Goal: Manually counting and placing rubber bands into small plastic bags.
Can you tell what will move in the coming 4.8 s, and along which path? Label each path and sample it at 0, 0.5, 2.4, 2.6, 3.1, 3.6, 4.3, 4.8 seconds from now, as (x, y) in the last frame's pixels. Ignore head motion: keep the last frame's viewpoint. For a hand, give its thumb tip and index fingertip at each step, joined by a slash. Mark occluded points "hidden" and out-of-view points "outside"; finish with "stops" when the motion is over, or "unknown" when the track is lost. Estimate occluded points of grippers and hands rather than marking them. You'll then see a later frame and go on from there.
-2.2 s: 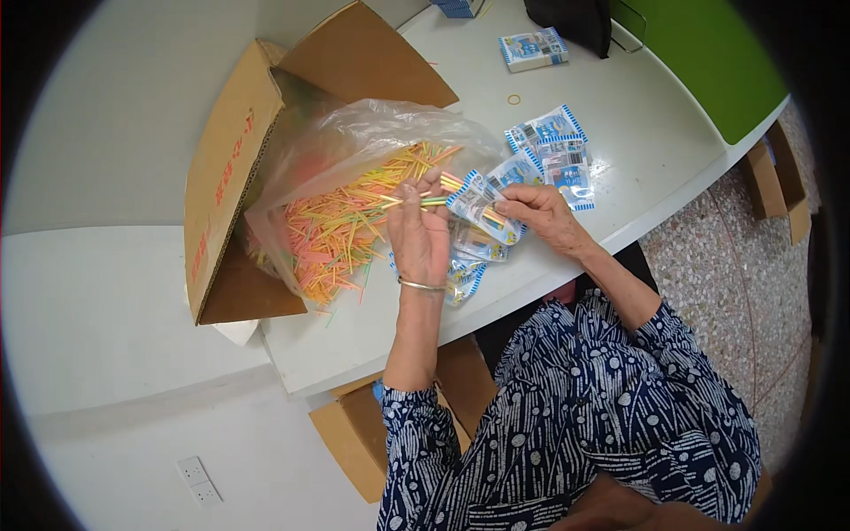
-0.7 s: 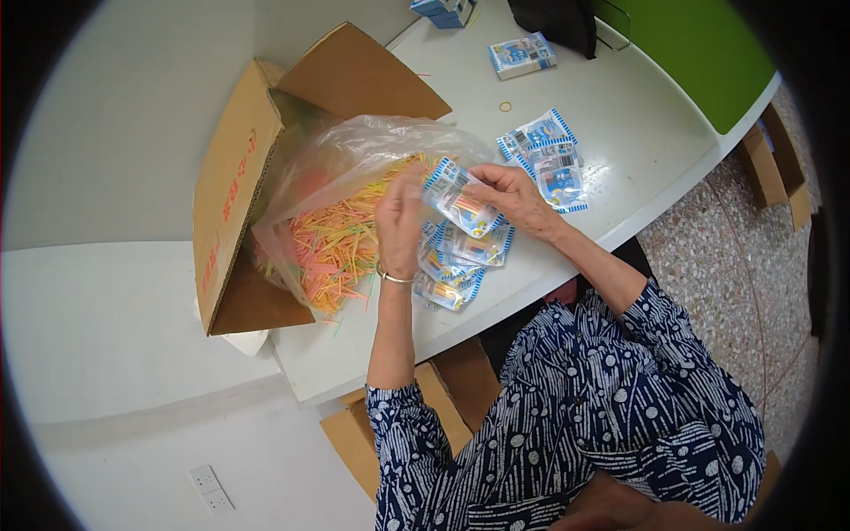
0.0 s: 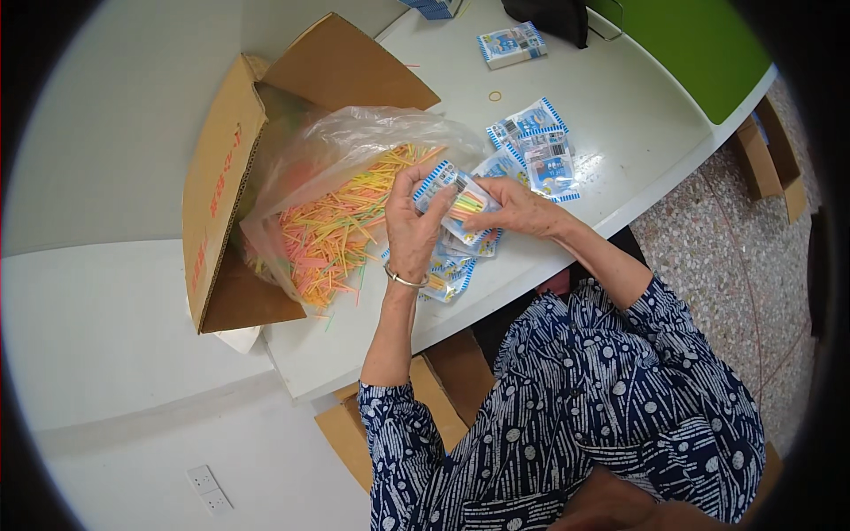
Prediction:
blue and clear plastic pouch: (456, 202) (464, 219) (477, 239) stops
blue and clear plastic pouch: (549, 163) (549, 163) (481, 193) (472, 203) (462, 203) (444, 221) (445, 208) (449, 170)
bunch of colorful thin sticks: (465, 207) (467, 224) (477, 242) stops
left hand: (452, 190)/(437, 173) (459, 211)/(442, 186) (461, 191)/(462, 184) (463, 197)/(462, 190) (404, 188)/(398, 170) (380, 176)/(380, 164) (380, 167)/(381, 164) (359, 178)/(371, 167)
right hand: (466, 229)/(453, 205) (474, 228)/(463, 227) (495, 186)/(500, 178) (491, 192)/(496, 180) (476, 199)/(486, 195) (453, 210)/(458, 206) (456, 195)/(462, 193) (432, 176)/(428, 184)

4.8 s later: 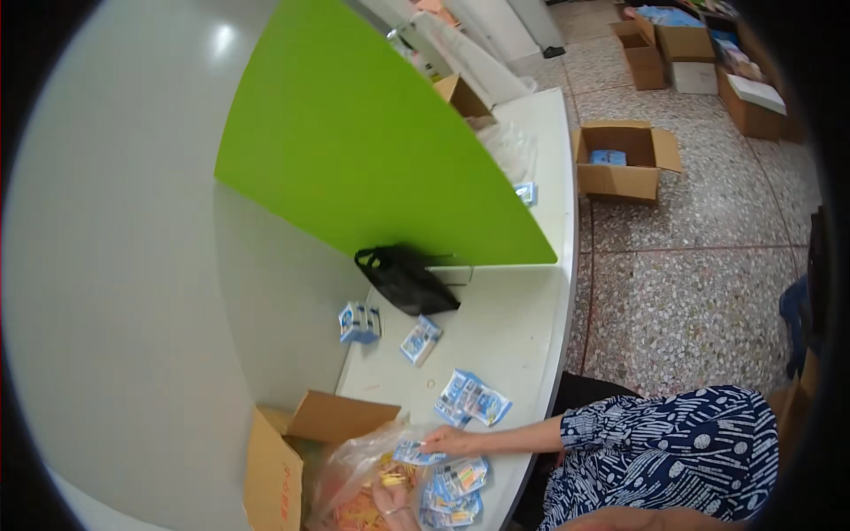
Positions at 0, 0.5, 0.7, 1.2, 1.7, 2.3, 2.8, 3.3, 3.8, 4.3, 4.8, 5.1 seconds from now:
blue and clear plastic pouch: (418, 453) (395, 443) (388, 445) (418, 457) (436, 470) (435, 475) (417, 472) (403, 473) (417, 477) (442, 476) (453, 478) (448, 483)
blue and clear plastic pouch: (487, 405) (487, 405) (487, 405) (487, 405) (487, 405) (487, 405) (487, 405) (487, 405) (487, 405) (487, 405) (482, 396) (465, 399)
bunch of mostly yellow thin sticks: (393, 478) (397, 470) (390, 468) (382, 476) (384, 490) (388, 489) (388, 481) (411, 473) (425, 476) (448, 477) (460, 477) (456, 480)
left hand: (376, 482)/(380, 472) (386, 462)/(391, 451) (376, 459)/(381, 448) (372, 472)/(378, 464) (371, 484)/(379, 479) (386, 480)/(400, 469) (379, 476)/(388, 464) (379, 478)/(375, 472) (407, 472)/(395, 465) (435, 469)/(424, 464) (444, 466)/(422, 457) (450, 439)/(428, 429)
right hand: (415, 460)/(418, 465) (394, 447)/(393, 454) (386, 444)/(382, 452) (416, 453)/(426, 456) (441, 464)/(445, 468) (441, 468)/(445, 473) (421, 466)/(421, 469) (408, 463)/(404, 467) (433, 477)/(430, 477) (453, 480)/(455, 478) (469, 389)/(472, 373) (462, 397)/(465, 390)

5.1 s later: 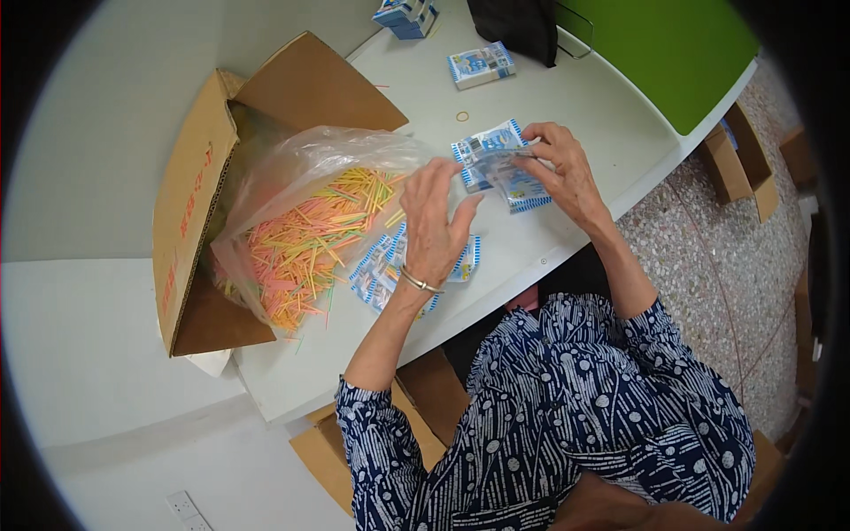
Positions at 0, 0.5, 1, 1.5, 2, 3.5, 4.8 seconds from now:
blue and clear plastic pouch: (511, 169) (468, 171) (445, 230) (449, 223) (455, 219) (381, 175) (425, 230)
left hand: (474, 202)/(460, 170) (438, 179)/(437, 170) (420, 229)/(417, 221) (328, 204)/(323, 194) (326, 198)/(320, 178) (346, 194)/(361, 184) (348, 194)/(363, 194)
right hand: (521, 164)/(527, 159) (479, 169)/(476, 150) (454, 223)/(460, 215) (455, 214)/(466, 212) (457, 212)/(475, 215) (382, 177)/(374, 178) (432, 229)/(424, 230)

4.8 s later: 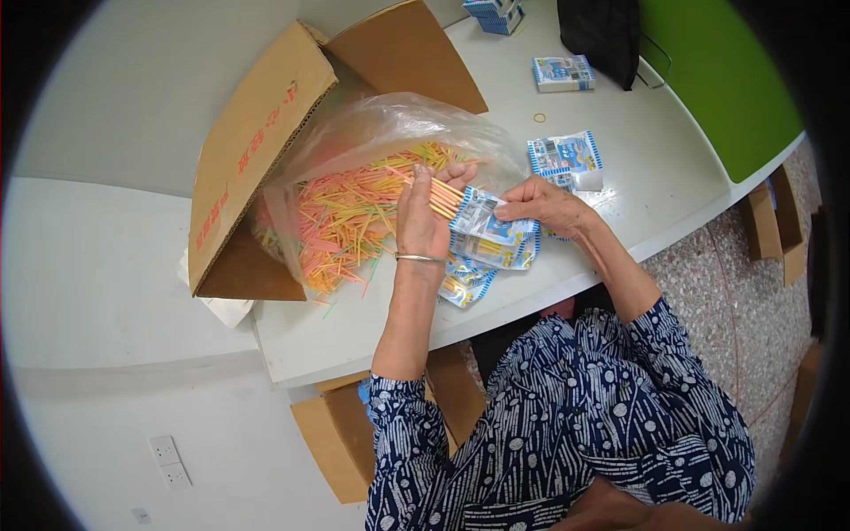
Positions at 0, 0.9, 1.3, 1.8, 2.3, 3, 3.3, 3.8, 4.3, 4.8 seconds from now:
blue and clear plastic pouch: (489, 218) (493, 218) (482, 203) (508, 238) (531, 221) (510, 228) (507, 235) (510, 234) (494, 241) (510, 246)
bunch of orange and yellow thin sticks: (436, 194) (445, 191) (481, 208) (509, 246) (526, 232) (508, 241) (506, 247) (508, 244) (492, 250) hidden
small bunch of pink thin sticks: hidden hidden hidden hidden (471, 159) (450, 168) (478, 193) (510, 237) (497, 240) hidden
left hand: (422, 166)/(436, 169) (452, 181)/(468, 180) (443, 174)/(451, 165) (485, 208)/(484, 190) (478, 162)/(482, 155) (456, 173)/(440, 148) (477, 193)/(466, 170) (496, 223)/(496, 212) (486, 234)/(474, 211) (518, 217)/(507, 179)
right hand: (499, 217)/(488, 217) (495, 217)/(488, 221) (484, 200)/(474, 203) (508, 242)/(510, 246) (527, 227)/(551, 240) (510, 230)/(532, 247) (509, 236)/(522, 253) (509, 245)/(510, 251) (541, 219)/(551, 211) (566, 208)/(573, 196)

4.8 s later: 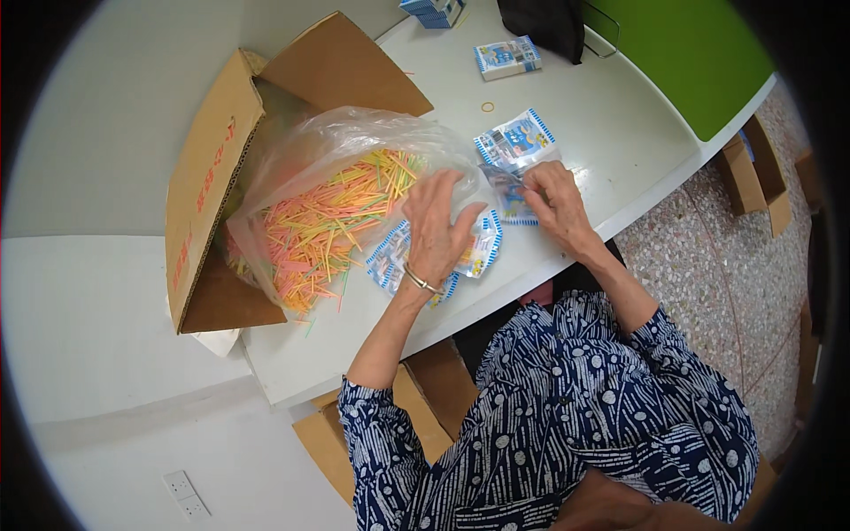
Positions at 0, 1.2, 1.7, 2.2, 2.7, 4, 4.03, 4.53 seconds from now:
blue and clear plastic pouch: (510, 190) (486, 165) (488, 163) (478, 211) (462, 205) (385, 186) (386, 180) (380, 174)
blue and clear plastic pouch: hidden hidden (498, 188) (511, 219) stops
left hand: (475, 212)/(458, 175) (451, 187)/(449, 187) (472, 187)/(456, 166) (468, 199)/(463, 191) (380, 200)/(374, 181) (332, 175)/(344, 166) (337, 176)/(348, 168) (372, 178)/(372, 172)
right hand: (525, 195)/(531, 182) (511, 163)/(508, 154) (512, 157)/(513, 154) (495, 195)/(503, 195) (484, 194)/(498, 202) (402, 177)/(398, 191) (396, 174)/(388, 187) (393, 167)/(385, 165)

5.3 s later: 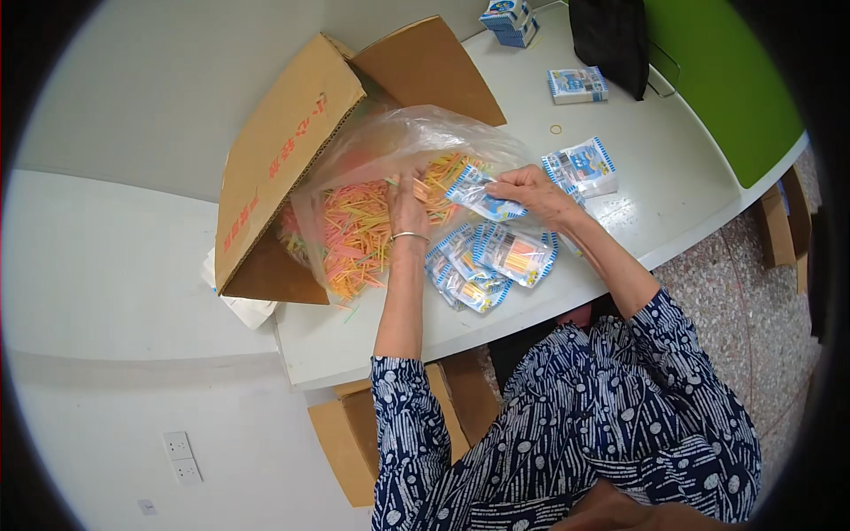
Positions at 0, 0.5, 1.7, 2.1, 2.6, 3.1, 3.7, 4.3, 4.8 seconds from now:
blue and clear plastic pouch: (485, 194) (491, 203) (501, 222) (502, 224) (503, 226) (506, 230) (507, 234) (473, 196) (457, 188)
bunch of orange and green thin sticks: (414, 190) (412, 190) (435, 191) (432, 194) (436, 200) (448, 201) (461, 201) stops
left hand: (407, 169)/(413, 166) (409, 172)/(413, 165) (428, 173)/(449, 171) (422, 175)/(443, 168) (428, 186)/(450, 174) (442, 187)/(468, 179) (463, 191)/(475, 191) (434, 167)/(449, 162) (446, 175)/(442, 157)
right hand: (488, 191)/(488, 203) (493, 199)/(492, 209) (506, 214)/(497, 221) (506, 215)/(498, 221) (509, 218)/(497, 221) (511, 223)/(504, 229) (513, 226)/(521, 234) (476, 191)/(466, 193) (461, 179)/(458, 185)

